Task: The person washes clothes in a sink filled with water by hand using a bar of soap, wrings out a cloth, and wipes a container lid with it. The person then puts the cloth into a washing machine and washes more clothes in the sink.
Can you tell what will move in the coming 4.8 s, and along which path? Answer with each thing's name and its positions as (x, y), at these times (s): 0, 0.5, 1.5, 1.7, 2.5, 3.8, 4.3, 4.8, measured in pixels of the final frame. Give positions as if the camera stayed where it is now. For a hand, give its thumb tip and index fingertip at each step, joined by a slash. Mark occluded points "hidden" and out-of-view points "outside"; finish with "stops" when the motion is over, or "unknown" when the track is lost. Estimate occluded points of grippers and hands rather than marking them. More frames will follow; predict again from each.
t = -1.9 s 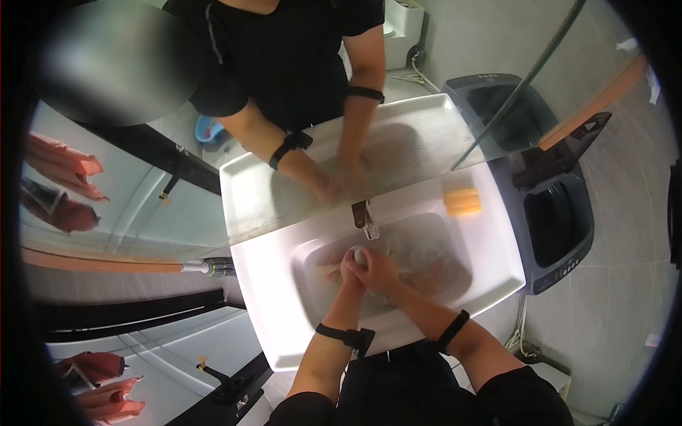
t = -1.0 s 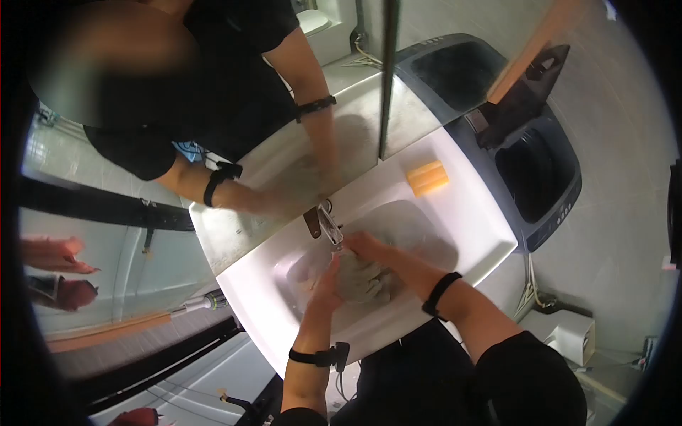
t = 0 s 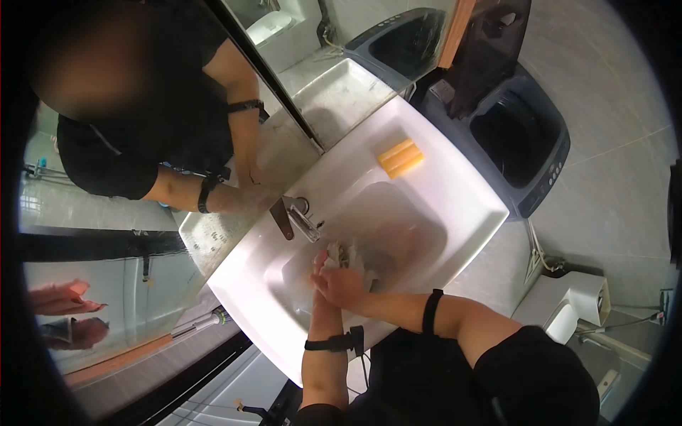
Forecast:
light grey cloth: (346, 264) (344, 277) (332, 270) (333, 263) (336, 277) (344, 267) (326, 274) (334, 267)
left hand: (327, 257)/(339, 250) (329, 293)/(339, 278) (309, 263)/(323, 255) (315, 256)/(329, 248) (325, 276)/(324, 271) (330, 262)/(343, 254) (292, 277)/(290, 269) (326, 258)/(335, 252)
right hand: (317, 268)/(326, 270) (351, 261)/(338, 257) (309, 300)/(316, 293) (320, 261)/(328, 259) (341, 260)/(334, 251) (325, 240)/(329, 240) (329, 258)/(322, 250) (315, 258)/(323, 259)

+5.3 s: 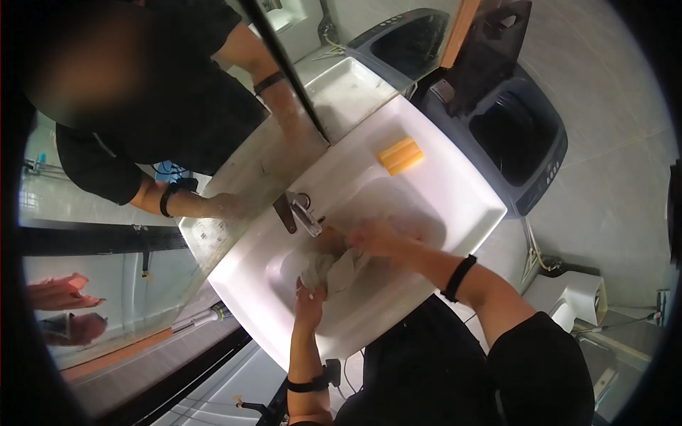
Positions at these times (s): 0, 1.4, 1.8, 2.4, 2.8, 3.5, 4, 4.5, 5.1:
yellow soap bar: (401, 155) (325, 283) (360, 284) (390, 162) (394, 136) stops
light grey cloth: (330, 272) (335, 263) (329, 259) (333, 272) (340, 267) (347, 259) (344, 276) (331, 261) (339, 264)
left hand: (320, 285)/(317, 275) (311, 271)/(323, 254) (325, 260)/(329, 249) (314, 260)/(331, 244) (332, 293)/(333, 287) (323, 246)/(338, 239) (321, 263)/(326, 257) (313, 257)/(331, 250) (323, 254)/(337, 242)
right hand: (357, 244)/(355, 240) (322, 280)/(320, 269) (340, 254)/(342, 249) (391, 158)/(389, 156) (353, 216)/(353, 198) (319, 251)/(322, 253) (323, 237)/(332, 239) (317, 287)/(320, 272) (326, 242)/(336, 242)

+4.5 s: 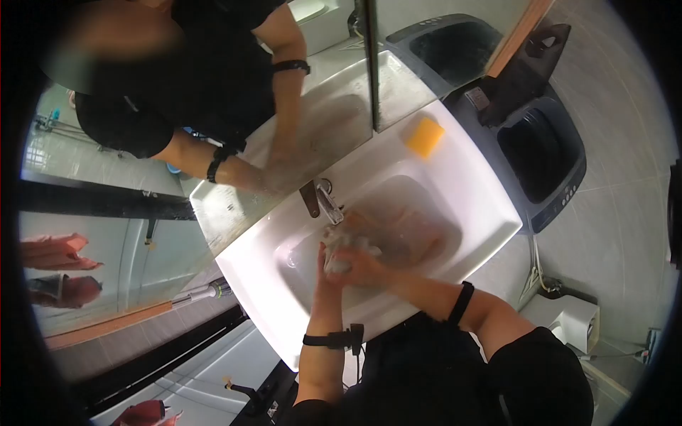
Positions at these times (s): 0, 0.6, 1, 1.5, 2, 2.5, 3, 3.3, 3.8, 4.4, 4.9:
light grey cloth: (346, 251) (353, 255) (354, 254) (345, 246) (339, 246) (357, 244) (361, 266) (351, 262) (359, 262) (356, 250) (357, 260)
left hand: (328, 245)/(347, 240) (338, 244)/(354, 233) (342, 252)/(350, 244) (326, 255)/(318, 247) (317, 238)/(329, 231) (349, 244)/(358, 238) (341, 249)/(347, 241) (330, 254)/(327, 245) (343, 266)/(344, 262) (341, 237)/(351, 235) (348, 244)/(354, 242)
right hand: (330, 276)/(334, 261) (344, 232)/(353, 233) (365, 225)/(368, 216) (353, 248)/(351, 231) (342, 259)/(333, 243) (347, 236)/(361, 234) (353, 237)/(351, 234) (344, 241)/(346, 247) (366, 253)/(357, 241) (348, 232)/(354, 233) (343, 233)/(352, 241)

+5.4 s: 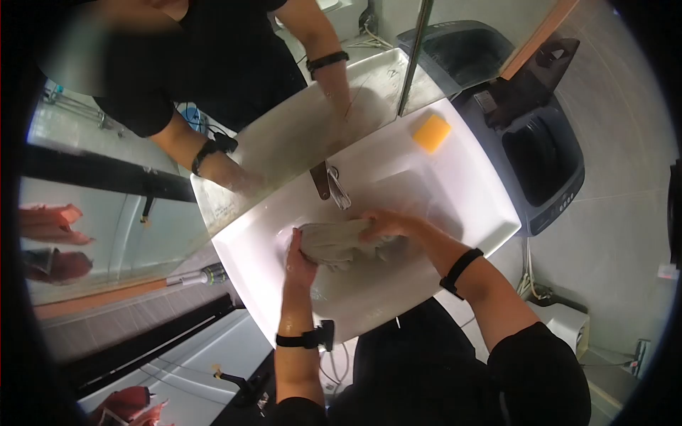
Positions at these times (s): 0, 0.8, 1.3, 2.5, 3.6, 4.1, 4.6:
light grey cloth: (339, 242) (361, 243) (343, 240) (356, 234) (327, 238) (344, 232) (339, 244)
left hand: (300, 229)/(315, 223) (338, 231)/(356, 228) (329, 254)/(337, 239) (361, 232)/(364, 228) (334, 230)/(346, 226) (334, 230)/(351, 232) (365, 264)/(364, 254)
right hand: (360, 239)/(360, 229) (330, 229)/(342, 237) (364, 215)/(367, 214) (350, 225)/(358, 229) (330, 242)/(339, 243) (335, 231)/(343, 238) (354, 215)/(353, 219)

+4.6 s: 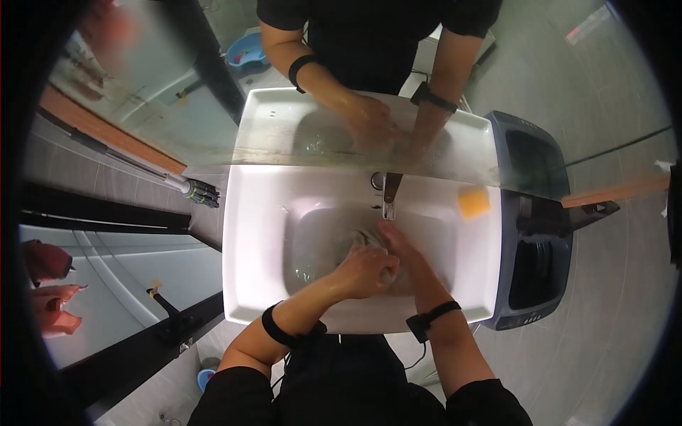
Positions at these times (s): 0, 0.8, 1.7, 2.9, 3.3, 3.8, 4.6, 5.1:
yellow soap bar: (473, 202) (473, 202) (473, 202) (398, 230) (382, 228) (374, 254) (374, 253) (353, 262)
light grey cloth: (361, 245) (327, 246) (332, 234) stops
left hand: (382, 276)/(386, 268) (368, 254)/(368, 233) (392, 246)/(401, 245) (368, 241)/(385, 240) (369, 238)/(386, 235) (354, 229)/(376, 231) (360, 246)/(380, 241) (352, 249)/(370, 245)
right hand: (380, 229)/(375, 231) (380, 240)/(392, 230) (392, 264)/(397, 243) (389, 238)/(395, 229) (383, 236)/(386, 226) (381, 243)/(384, 233) (369, 255)/(377, 240) (346, 268)/(351, 256)

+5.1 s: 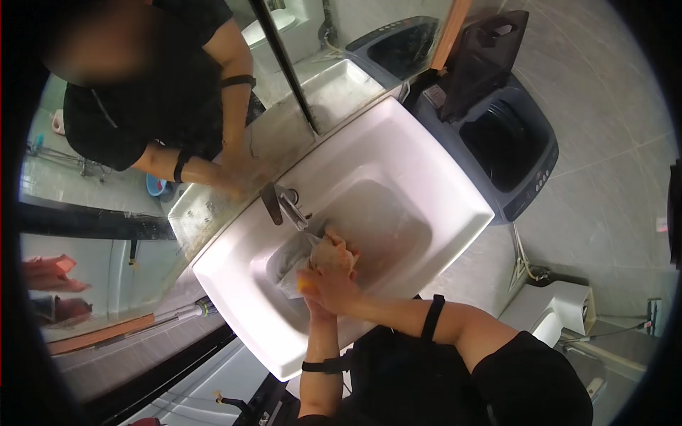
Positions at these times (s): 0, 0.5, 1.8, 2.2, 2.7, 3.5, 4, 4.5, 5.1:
yellow soap bar: (309, 282) (316, 253) (382, 134) stops
beige-orange cloth: (332, 258) (310, 269) (322, 258) (322, 255) (315, 256) (332, 264) (299, 261) (307, 266) (313, 262)
left hand: (301, 273)/(315, 256) (303, 264)/(310, 254) (297, 247)/(306, 242) (309, 247)/(318, 242) (302, 264)/(304, 255) (317, 249)/(330, 251) (300, 260)/(311, 251) (326, 254)/(336, 246) (310, 257)/(319, 246)
right hand: (307, 291)/(305, 279) (316, 257)/(321, 235) (302, 272)/(311, 267) (316, 231)/(305, 238) (311, 226)/(303, 235) (321, 234)/(320, 235) (305, 254)/(315, 252) (307, 258)/(316, 255) (318, 262)/(322, 255)

